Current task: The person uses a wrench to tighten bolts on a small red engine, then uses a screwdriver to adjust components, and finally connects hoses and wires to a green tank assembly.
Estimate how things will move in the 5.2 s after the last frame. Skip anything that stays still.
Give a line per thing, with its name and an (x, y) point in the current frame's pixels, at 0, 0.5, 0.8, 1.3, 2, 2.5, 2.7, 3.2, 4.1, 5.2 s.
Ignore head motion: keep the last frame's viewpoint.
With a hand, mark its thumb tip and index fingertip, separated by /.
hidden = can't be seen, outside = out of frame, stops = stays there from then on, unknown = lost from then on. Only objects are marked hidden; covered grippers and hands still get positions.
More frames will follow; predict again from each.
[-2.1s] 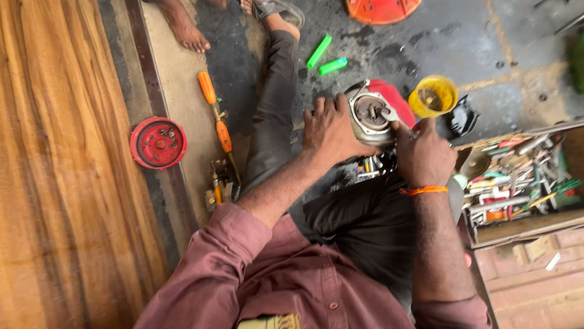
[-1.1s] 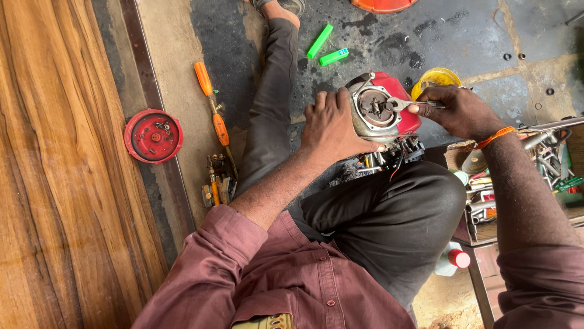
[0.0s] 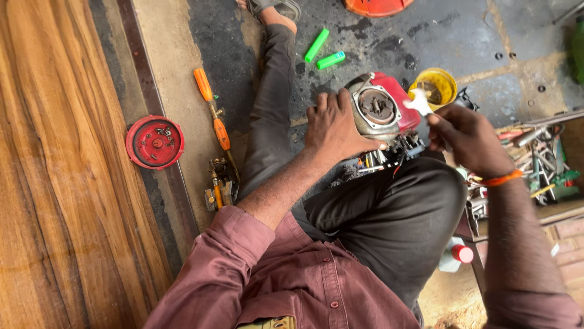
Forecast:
silver open-end wrench: (426, 111) (411, 113) (406, 112) (402, 112) (398, 115) (399, 116) (400, 105) (387, 109) (394, 114) (387, 108)
right hand: (429, 118)/(429, 126) (413, 120)/(418, 114) (407, 117)/(412, 109) (405, 116)/(424, 127) (397, 118)/(416, 135) (401, 120)/(418, 136) (402, 113)/(418, 116) (388, 114)/(407, 106) (397, 119)/(409, 118) (388, 113)/(400, 103)

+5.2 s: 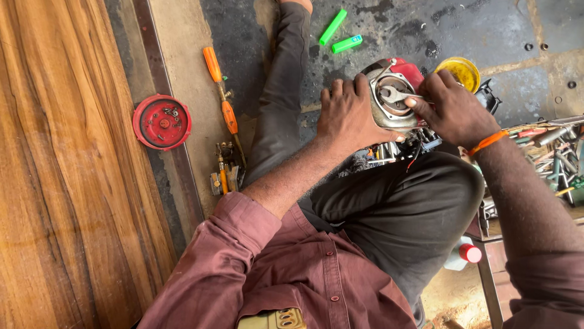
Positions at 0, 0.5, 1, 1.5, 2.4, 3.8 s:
silver open-end wrench: (408, 97) (404, 99) (401, 104) (401, 108) (413, 96) (411, 96)
right hand: (409, 103)/(423, 93) (399, 105)/(423, 104) (395, 110)/(430, 107) (400, 118)/(428, 118) (419, 103)/(433, 102) (409, 102)/(427, 94)

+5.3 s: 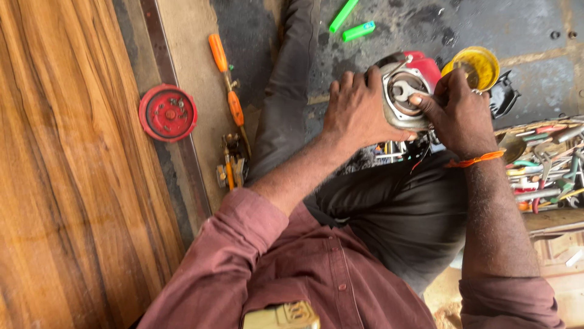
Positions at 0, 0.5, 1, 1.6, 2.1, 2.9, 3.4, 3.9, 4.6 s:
silver open-end wrench: (416, 95) (442, 83) (444, 96) (449, 88) (444, 92) (442, 96) (446, 81) (448, 107) (450, 143)
left hand: (410, 140)/(372, 75) (414, 137)/(374, 80) (416, 139)/(376, 77) (416, 139)/(376, 79) (415, 143)/(378, 70) (411, 139)/(377, 72) (410, 144)/(372, 62) (413, 133)/(366, 54) (416, 133)/(368, 55)
right hand: (411, 100)/(445, 92) (437, 90)/(454, 87) (444, 103)/(460, 103) (451, 93)/(456, 96) (440, 99)/(456, 93) (436, 99)/(457, 103) (446, 87)/(463, 85) (440, 144)/(441, 143) (468, 175)/(468, 161)

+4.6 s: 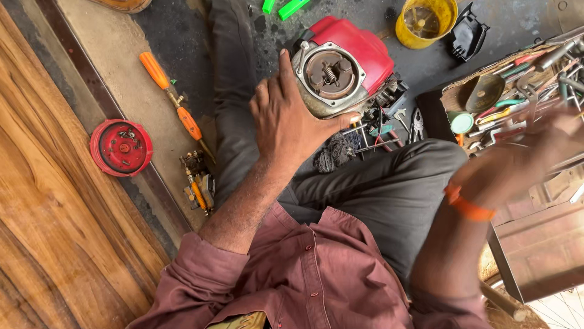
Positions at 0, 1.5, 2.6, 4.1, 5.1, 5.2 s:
small red and silver engine: (339, 78) (336, 91) stops
green-handled screwdriver with yellow sleeve: hidden hidden (455, 103) (390, 168) (439, 187) (449, 191)
left hand: (356, 122)/(283, 55) (333, 123)/(280, 67) (333, 123)/(278, 67) (261, 149)/(278, 155) (358, 173)/(364, 196) (370, 175)/(379, 198)
right hand: (424, 149)/(422, 135) (363, 125)/(372, 118) (465, 100)/(458, 102) (426, 180)/(424, 167) (439, 188)/(437, 183) (449, 189)/(446, 185)

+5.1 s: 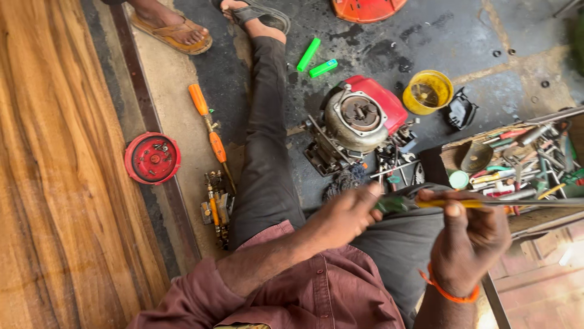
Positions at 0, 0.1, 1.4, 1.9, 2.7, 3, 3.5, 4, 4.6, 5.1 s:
small red and silver engine: (362, 119) (362, 119) (362, 119) (361, 122) (374, 143) (365, 142) (364, 143) (365, 139) (368, 138) (367, 131)
green-handled screwdriver with yellow sleeve: (447, 204) (456, 208) (485, 171) (403, 100) (397, 174) (403, 169) (399, 160) (399, 148) (397, 152) (414, 136)
left hand: (376, 190)/(379, 214) (386, 193)/(392, 217) (438, 122)/(387, 65) (359, 167)/(317, 112) (348, 148)/(344, 99) (342, 98)/(309, 92) (342, 99)/(321, 112) (348, 104)/(322, 114) (349, 105)/(326, 115) (347, 103)/(328, 108)
right hand: (448, 201)/(446, 198) (456, 202)/(454, 200) (478, 172)/(469, 162) (401, 110)/(405, 103) (389, 175)/(400, 172) (399, 178)/(398, 171) (400, 162)/(403, 161) (397, 149)/(406, 153) (397, 150)/(399, 154) (403, 139)/(423, 132)

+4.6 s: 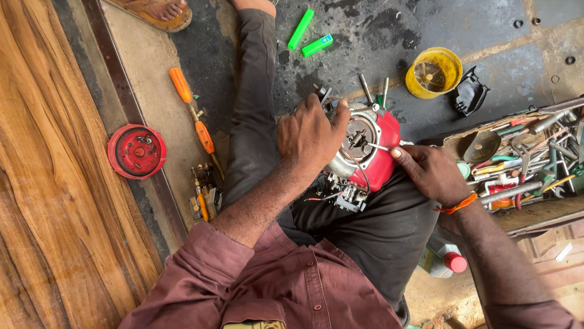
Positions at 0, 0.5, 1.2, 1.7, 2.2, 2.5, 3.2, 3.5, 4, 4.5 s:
small red and silver engine: (363, 149) (363, 145) (362, 154) (363, 150) (364, 152) (366, 150) (363, 150) (360, 152) (357, 151) (355, 137)
green-handled screwdriver with yellow sleeve: (396, 152) (414, 135) (379, 161) (381, 146) (381, 154) (386, 146) (394, 129) (461, 99) hidden hidden
left hand: (344, 105)/(317, 113) (340, 103)/(319, 106) (330, 106)/(321, 113) (332, 105)/(322, 111) (332, 108)/(322, 113) (331, 106)/(322, 113) (335, 109)/(325, 106) (333, 99)/(324, 105) (325, 94)/(316, 100) (312, 96)/(302, 103)
right hand: (395, 152)/(398, 152) (402, 139)/(424, 130) (377, 163)/(391, 174) (379, 149)/(397, 152) (378, 154)/(394, 159) (381, 149)/(396, 150) (390, 140)/(407, 125) (443, 110)/(448, 115) (396, 128)/(400, 123) (402, 133)/(401, 134)

